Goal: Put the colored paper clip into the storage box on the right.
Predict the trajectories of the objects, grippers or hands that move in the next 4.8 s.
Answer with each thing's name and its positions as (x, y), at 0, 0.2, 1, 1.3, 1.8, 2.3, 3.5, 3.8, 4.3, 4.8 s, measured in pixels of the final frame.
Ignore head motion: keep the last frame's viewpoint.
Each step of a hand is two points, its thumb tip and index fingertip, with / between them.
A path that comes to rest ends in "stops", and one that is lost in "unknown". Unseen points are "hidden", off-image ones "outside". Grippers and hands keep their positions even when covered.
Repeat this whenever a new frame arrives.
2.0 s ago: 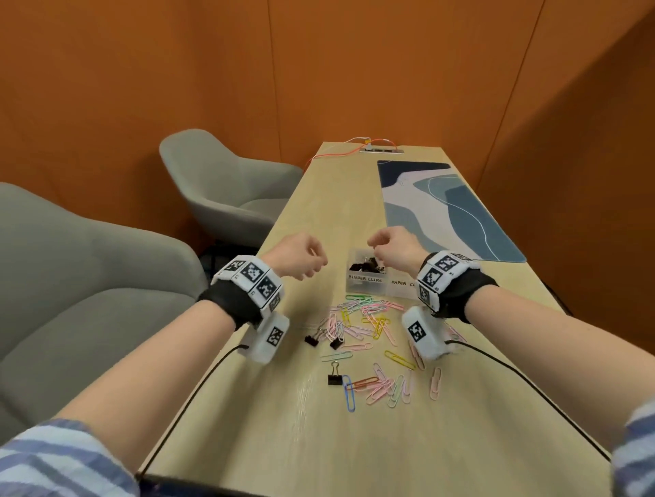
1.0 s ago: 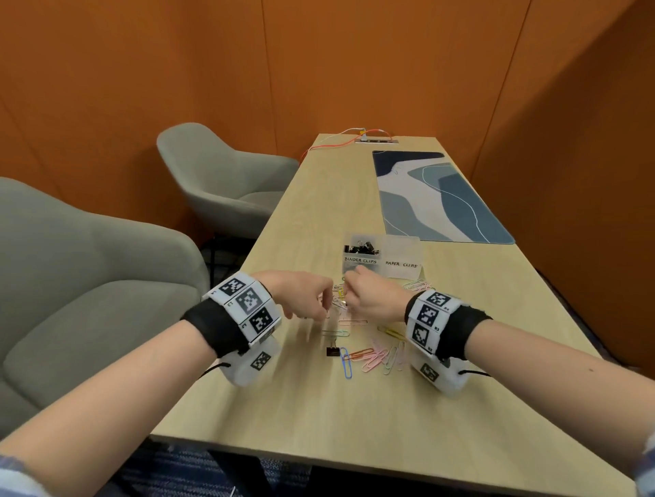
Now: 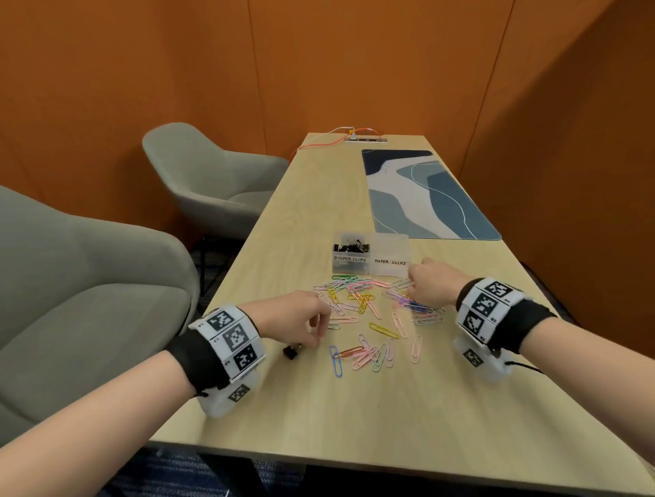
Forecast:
bunch of multicolored paper clips: (412, 303) (400, 299) (414, 289) (415, 279) (393, 221) hidden hidden hidden hidden hidden
bunch of yellow and pink paper clips: (364, 301) (364, 301) (364, 301) (364, 301) (364, 301) (364, 302) (367, 251) (380, 236) hidden hidden
bunch of green and pink paper clips: hidden hidden hidden hidden (408, 308) (408, 308) (408, 308) (408, 308) (403, 302) (399, 296)
left hand: (316, 339)/(325, 333) (299, 350)/(314, 330) (348, 251)/(350, 245) (361, 237)/(358, 233) (323, 254)/(323, 252) (363, 291)/(340, 275) (361, 249)/(360, 239) (375, 234)/(374, 222) (391, 234)/(394, 237) (374, 301)/(364, 279)
right hand: (408, 287)/(412, 282) (400, 310)/(409, 296) (412, 285)/(408, 276) (413, 281)/(409, 268) (394, 224)/(389, 213) (388, 267)/(380, 268) (396, 235)/(398, 236) (412, 234)/(399, 239) (399, 325)/(395, 285) (411, 297)/(407, 301)

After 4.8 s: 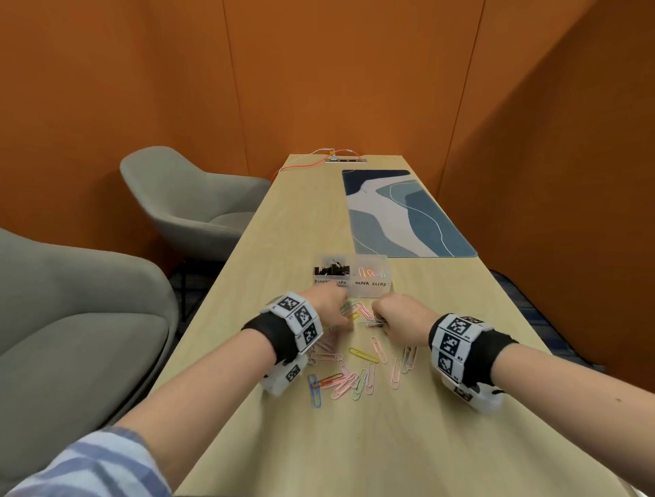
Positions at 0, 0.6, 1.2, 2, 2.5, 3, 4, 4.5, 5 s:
bunch of green and pink paper clips: (376, 321) (372, 267) (369, 268) stops
bunch of pink paper clips: hidden hidden hidden hidden hidden hidden (317, 339) (322, 328) (354, 278)
left hand: (353, 325)/(343, 302) (337, 305)/(345, 300) (364, 265)/(363, 263) (298, 305)/(292, 296) (328, 337)/(311, 320) (314, 317)/(320, 315) (316, 360)/(327, 322) (322, 336)/(323, 325) (351, 283)/(349, 280)
right hand: (390, 319)/(386, 323) (371, 265)/(375, 262) (381, 287)/(393, 293) (367, 278)/(369, 289) (354, 323)/(345, 316) (373, 321)/(357, 318) (362, 324)/(358, 323) (377, 258)/(370, 259) (377, 340)/(361, 316)

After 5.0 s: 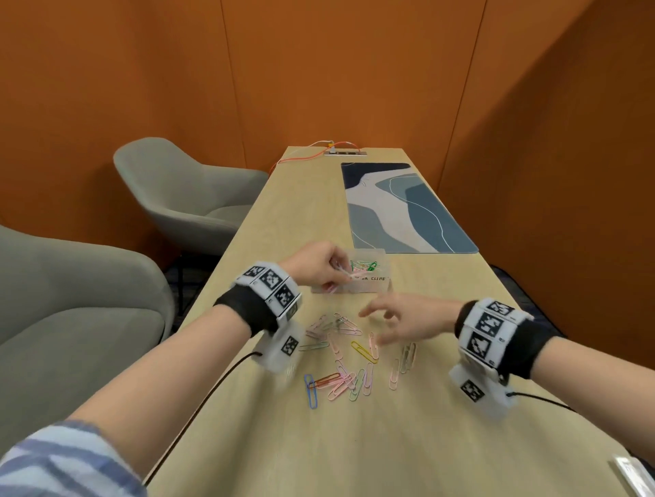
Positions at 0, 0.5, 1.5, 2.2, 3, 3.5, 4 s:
bunch of pink paper clips: (352, 275) (368, 238) hidden hidden hidden hidden hidden
yellow paper clip: (363, 351) (363, 351) (363, 351) (363, 351) hidden hidden (375, 255)
left hand: (349, 280)/(347, 277) (364, 238)/(365, 237) (334, 336)/(320, 311) (334, 323)/(341, 318) (311, 322)/(310, 316) (303, 325)/(312, 322) (309, 317)/(313, 310)
right hand: (375, 339)/(359, 314) (388, 352)/(383, 358) (380, 264)/(367, 261) (403, 346)/(396, 350) (358, 339)/(356, 340) (361, 339)/(353, 340) (381, 251)/(371, 251)

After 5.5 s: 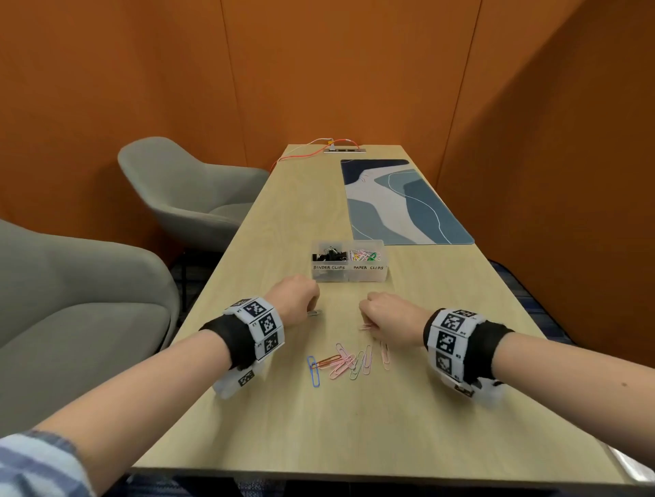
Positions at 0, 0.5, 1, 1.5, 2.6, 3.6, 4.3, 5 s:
blue paper clip: (313, 371) (313, 371) (313, 371) (313, 371) (313, 371) (322, 357) (336, 330) hidden
few pink paper clips: (385, 355) (384, 355) (387, 348) (410, 309) hidden hidden hidden hidden
bunch of pastel paper clips: (350, 364) (350, 364) (350, 364) (350, 364) (350, 364) (368, 328) (363, 254) (363, 254)
left hand: (299, 304)/(309, 308) (300, 299)/(310, 300) (314, 291)/(325, 289) (361, 237)/(364, 236) (325, 349)/(334, 330) (322, 345)/(324, 344) (324, 326)/(325, 323) (361, 246)/(358, 245)
right hand: (375, 322)/(370, 321) (387, 345)/(375, 346) (392, 339)/(395, 341) (410, 319)/(413, 319) (365, 380)/(345, 343) (380, 329)/(387, 330) (378, 262)/(372, 267) (365, 333)/(370, 330)

